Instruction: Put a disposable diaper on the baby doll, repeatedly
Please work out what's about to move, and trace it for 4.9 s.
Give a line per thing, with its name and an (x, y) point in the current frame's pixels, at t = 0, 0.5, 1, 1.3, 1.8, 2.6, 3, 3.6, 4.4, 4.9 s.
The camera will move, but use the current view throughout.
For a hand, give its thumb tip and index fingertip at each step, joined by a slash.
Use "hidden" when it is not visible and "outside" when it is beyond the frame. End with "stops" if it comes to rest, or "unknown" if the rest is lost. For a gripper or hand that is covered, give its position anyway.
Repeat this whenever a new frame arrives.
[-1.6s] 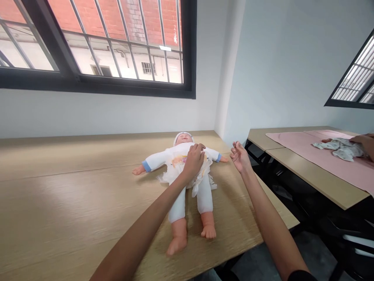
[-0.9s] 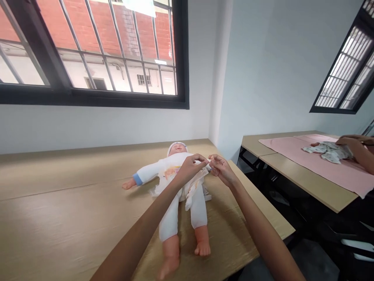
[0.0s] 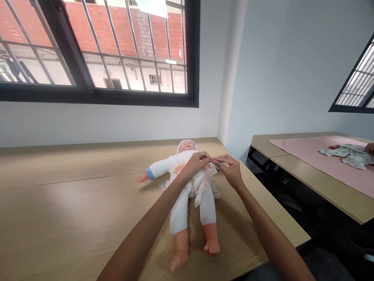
left hand: (215, 158)/(214, 163) (217, 159)/(218, 161) (219, 159)/(219, 164) (217, 162)/(217, 164) (215, 157)/(214, 163) (216, 157)/(210, 161) (210, 151)/(205, 155) (214, 180)/(214, 178) (214, 181)/(216, 180) (213, 177)/(210, 180)
right hand: (214, 162)/(213, 159) (223, 153)/(219, 161) (217, 158)/(214, 158) (215, 160)/(211, 155) (214, 160)/(211, 156) (211, 166)/(212, 169) (244, 163)/(249, 165) (226, 166)/(229, 162) (214, 175)/(214, 180) (219, 166)/(217, 172)

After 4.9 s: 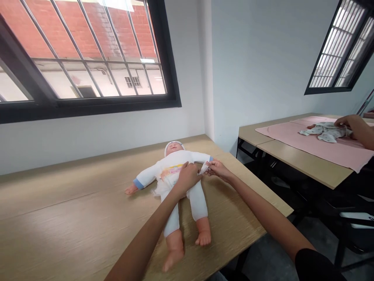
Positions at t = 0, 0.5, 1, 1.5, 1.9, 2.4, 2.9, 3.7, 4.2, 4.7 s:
left hand: (202, 174)/(200, 178) (198, 169)/(199, 171) (204, 169)/(201, 172) (199, 168)/(200, 171) (198, 166)/(198, 169) (204, 168)/(202, 174) (207, 176)/(201, 179) (206, 179)/(200, 171) (200, 183)/(201, 179) (206, 186)/(209, 178)
right hand: (206, 163)/(206, 169) (210, 171)/(213, 171) (208, 168)/(205, 165) (206, 172)/(205, 164) (209, 171)/(205, 165) (209, 170)/(205, 163) (209, 168)/(205, 160) (205, 161)/(204, 155) (192, 170)/(185, 160) (179, 171)/(176, 164)

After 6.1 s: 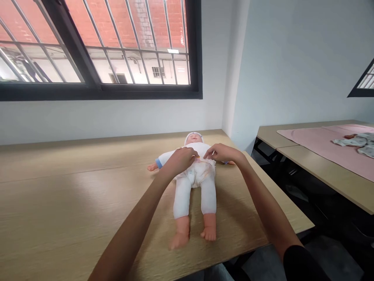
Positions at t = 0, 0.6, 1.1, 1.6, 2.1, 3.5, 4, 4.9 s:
left hand: (194, 157)/(199, 159) (173, 166)/(173, 165) unknown
right hand: (212, 158)/(204, 160) (206, 159)/(200, 160) (206, 159)/(204, 156) (181, 171)/(186, 164) (187, 162)/(189, 162) (194, 168)/(190, 161) (209, 155)/(206, 153) (204, 158)/(202, 159)

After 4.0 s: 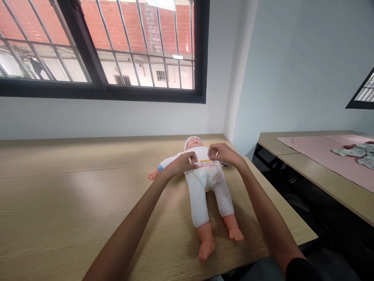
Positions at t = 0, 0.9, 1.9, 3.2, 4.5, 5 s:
left hand: (199, 167)/(195, 165) (201, 163)/(199, 165) (201, 164)/(207, 158) (204, 166)/(206, 170) (204, 171)/(205, 170) (204, 173)/(204, 170)
right hand: (212, 159)/(209, 158) (208, 162)/(205, 163) (209, 161)/(206, 159) (209, 165)/(207, 161) (203, 163)/(200, 160) (204, 157)/(200, 156)

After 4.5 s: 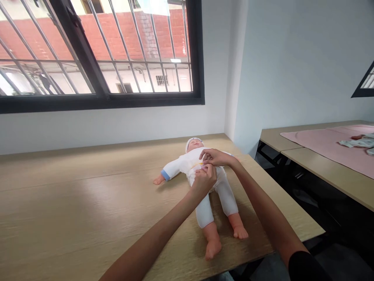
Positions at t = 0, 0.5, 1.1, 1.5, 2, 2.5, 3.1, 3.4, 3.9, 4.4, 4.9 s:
left hand: (205, 170)/(207, 169) (206, 172)/(206, 169) (207, 175)/(207, 169) (208, 175)/(208, 168) (207, 174)/(208, 167) (207, 175)/(208, 167) (207, 175)/(209, 167) (207, 174)/(208, 168) (209, 173)/(209, 170) (202, 162)/(203, 165) (171, 164)/(166, 166)
right hand: (205, 162)/(201, 160) (205, 156)/(201, 156) (212, 164)/(204, 163) (212, 162)/(205, 159) (212, 163)/(204, 159) (211, 162)/(204, 160) (210, 151)/(205, 148) (235, 156)/(232, 156) (243, 158)/(240, 155) (239, 154)/(238, 154) (237, 152)/(237, 155)

